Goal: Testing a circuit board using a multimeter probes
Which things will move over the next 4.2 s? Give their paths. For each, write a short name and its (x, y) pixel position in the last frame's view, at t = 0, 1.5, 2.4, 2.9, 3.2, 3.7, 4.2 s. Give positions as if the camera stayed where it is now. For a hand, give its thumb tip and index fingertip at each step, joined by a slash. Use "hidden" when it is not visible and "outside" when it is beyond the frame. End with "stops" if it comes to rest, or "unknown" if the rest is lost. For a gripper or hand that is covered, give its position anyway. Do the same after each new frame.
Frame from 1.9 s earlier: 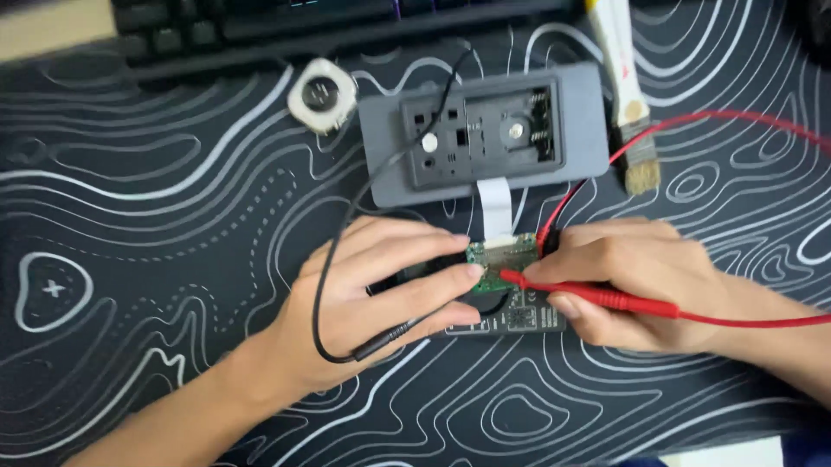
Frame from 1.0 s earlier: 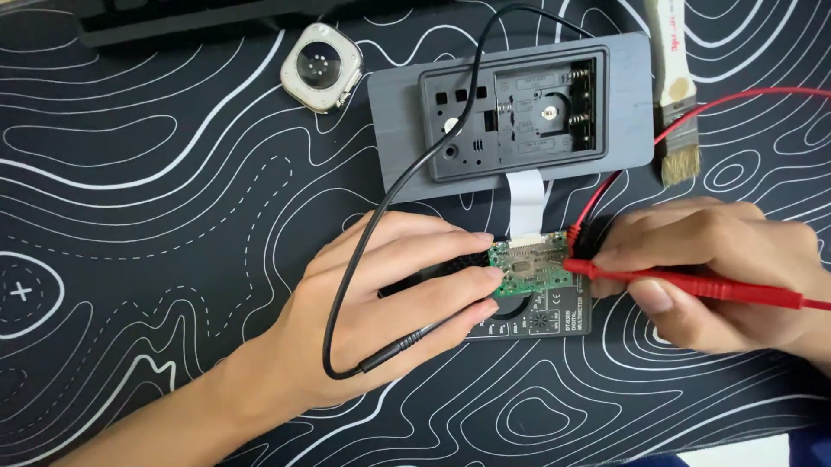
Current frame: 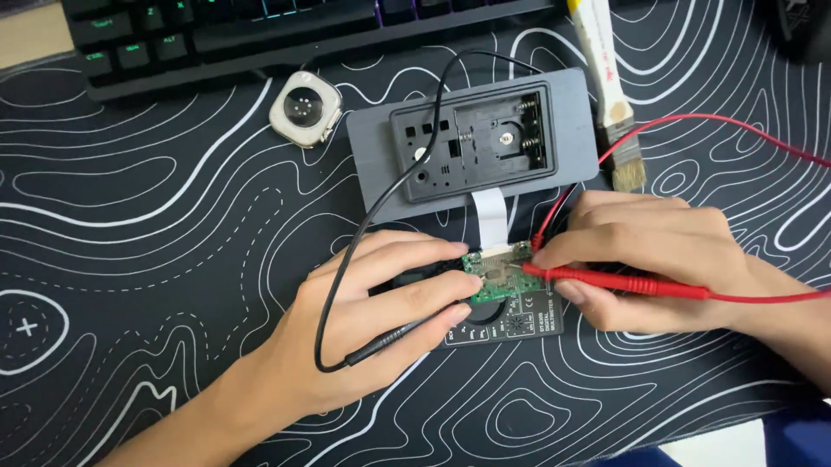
red multimeter probe: (613, 282) hidden hidden hidden hidden (610, 271) (588, 263)
black multimeter probe: (392, 337) (394, 320) (384, 328) (387, 329) (386, 328) (392, 323) (398, 322)
green circuit board: (501, 272) (493, 288) (486, 289) (487, 289) (487, 290) (488, 283) (492, 281)
left hand: (458, 308)/(473, 285) (452, 315)/(468, 295) (444, 321)/(457, 295) (445, 322)/(459, 298) (446, 323)/(459, 299) (453, 313)/(462, 291) (459, 310)/(467, 288)

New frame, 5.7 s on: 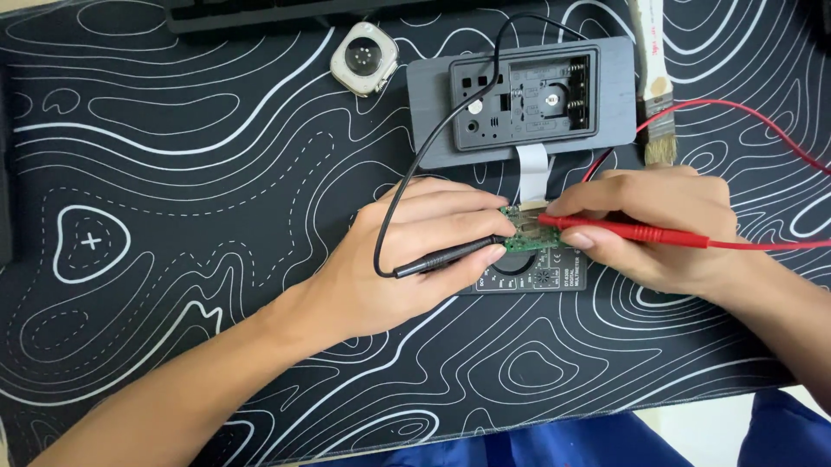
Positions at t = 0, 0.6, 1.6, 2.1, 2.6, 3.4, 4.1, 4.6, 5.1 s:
red multimeter probe: (623, 231) (632, 220) (608, 222) (642, 215) (613, 221) (610, 227) (650, 234) stops
black multimeter probe: (444, 257) (439, 248) (413, 293) (416, 292) (419, 282) (419, 275) (429, 264) (432, 260) (433, 257)
green circuit board: (530, 227) (535, 227) (535, 231) (551, 235) (535, 232) (533, 231) (533, 226) (536, 228) (539, 231)
left hand: (499, 253)/(509, 231) (493, 246)/(499, 238) (480, 268)/(476, 265) (485, 266)/(483, 261) (489, 266)/(483, 260) (500, 258)/(504, 238) (492, 252)/(505, 236) (497, 252)/(510, 238) (496, 251)/(513, 241)
right hand: (571, 233)/(556, 209) (573, 212)/(561, 201) (553, 259)/(553, 197) (580, 270)/(579, 198) (552, 256)/(557, 200) (550, 259)/(554, 207) (611, 242)/(612, 181) (586, 236)/(593, 224) (590, 234)/(580, 222)

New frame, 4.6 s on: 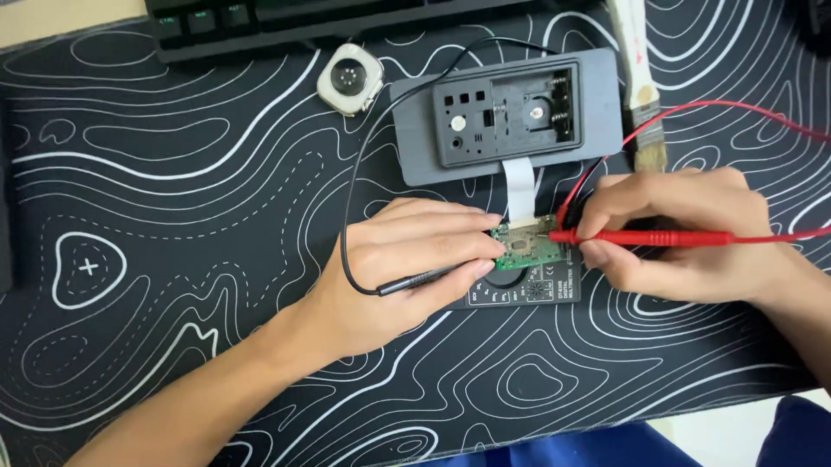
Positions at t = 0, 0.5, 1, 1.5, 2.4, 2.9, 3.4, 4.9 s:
red multimeter probe: (641, 237) (642, 240) (637, 239) (632, 242) (631, 243) (644, 244) (619, 246) (625, 243)
right hand: (579, 248)/(586, 236) (583, 246)/(572, 234) (580, 250)/(570, 235) (580, 254)/(564, 234) (580, 251)/(565, 233) (583, 244)/(577, 236) (568, 261)/(557, 232) (566, 251)/(557, 229)

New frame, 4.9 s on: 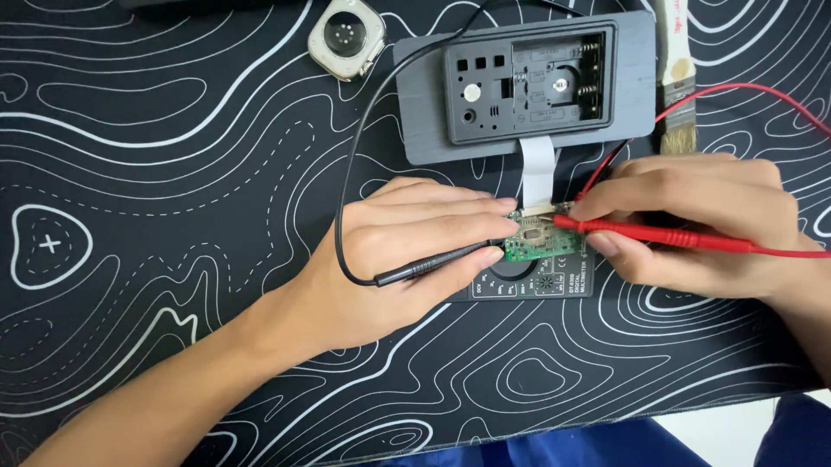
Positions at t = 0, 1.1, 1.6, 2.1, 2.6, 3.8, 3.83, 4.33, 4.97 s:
red multimeter probe: (654, 235) (647, 234) (661, 236) (646, 232) (644, 234) (652, 231) (653, 231) outside hidden
black multimeter probe: (431, 263) (433, 263) (433, 264) (434, 262) (429, 266) (448, 270) (448, 269) (448, 277) (460, 262)
green circuit board: (539, 233) (542, 232) (544, 232) (545, 232) (547, 234) (548, 247) (549, 246) (549, 251) (550, 241)
left hand: (494, 256)/(512, 230) (496, 255)/(514, 230) (498, 255)/(516, 230) (495, 255)/(516, 229) (502, 257)/(520, 237) (512, 285)/(533, 254) (512, 283)/(533, 254) (513, 296)/(534, 264) (519, 283)/(540, 247)
right hand: (587, 241)/(578, 216) (582, 244)/(574, 212) (586, 240)/(581, 214) (586, 242)/(572, 213) (588, 248)/(566, 215) (593, 249)/(575, 230) (593, 249)/(574, 230) outside/(830, 195) outside

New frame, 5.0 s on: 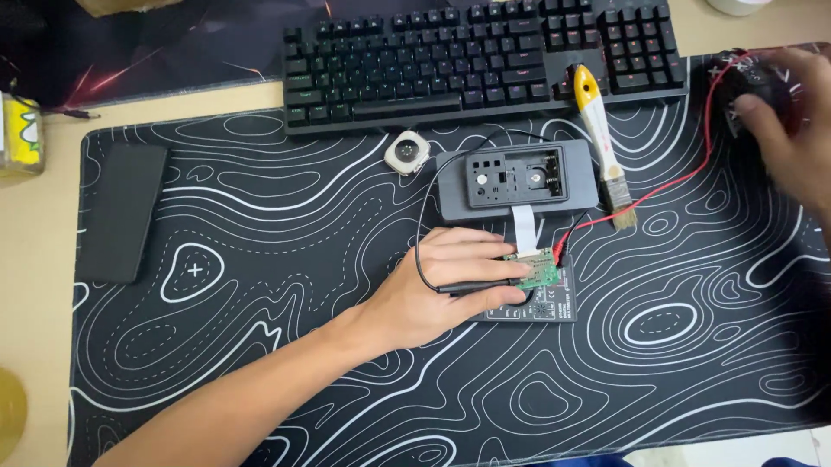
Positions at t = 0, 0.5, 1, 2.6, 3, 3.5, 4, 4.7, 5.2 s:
red multimeter probe: hidden hidden hidden hidden (600, 279) (576, 281) (595, 276) stops
black multimeter probe: (475, 285) (474, 285) (473, 289) (469, 285) (472, 286) (469, 286) (462, 283) (384, 225) (426, 247)
green circuit board: (532, 270) (532, 268) (532, 270) (527, 264) (526, 266) (512, 265) (516, 265) (519, 267) (522, 269)
black computer mouse: (753, 93) (749, 106) (750, 101) (720, 111) stops
left hand: (515, 298)/(527, 275) (512, 298)/(526, 275) (514, 299)/(526, 274) (510, 288)/(520, 271) (509, 288)/(516, 273) (505, 285)/(498, 274) (494, 281)/(485, 272) (427, 216)/(419, 230) unknown
right hand: (743, 98)/(767, 53) (734, 131)/(748, 81) (730, 126)/(751, 76) unknown

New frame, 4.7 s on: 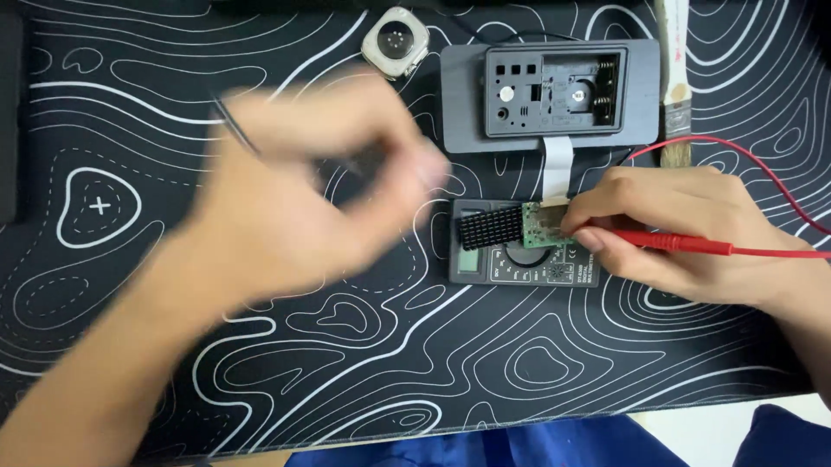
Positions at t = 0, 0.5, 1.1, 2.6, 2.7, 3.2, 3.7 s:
black multimeter probe: (364, 162) (426, 198) (493, 236) (479, 258) stops
green circuit board: (547, 224) (551, 227) (557, 229) (565, 230) stops
right hand: (581, 238)/(567, 232) (585, 240)/(571, 234) (590, 238)/(571, 230) outside outside outside outside

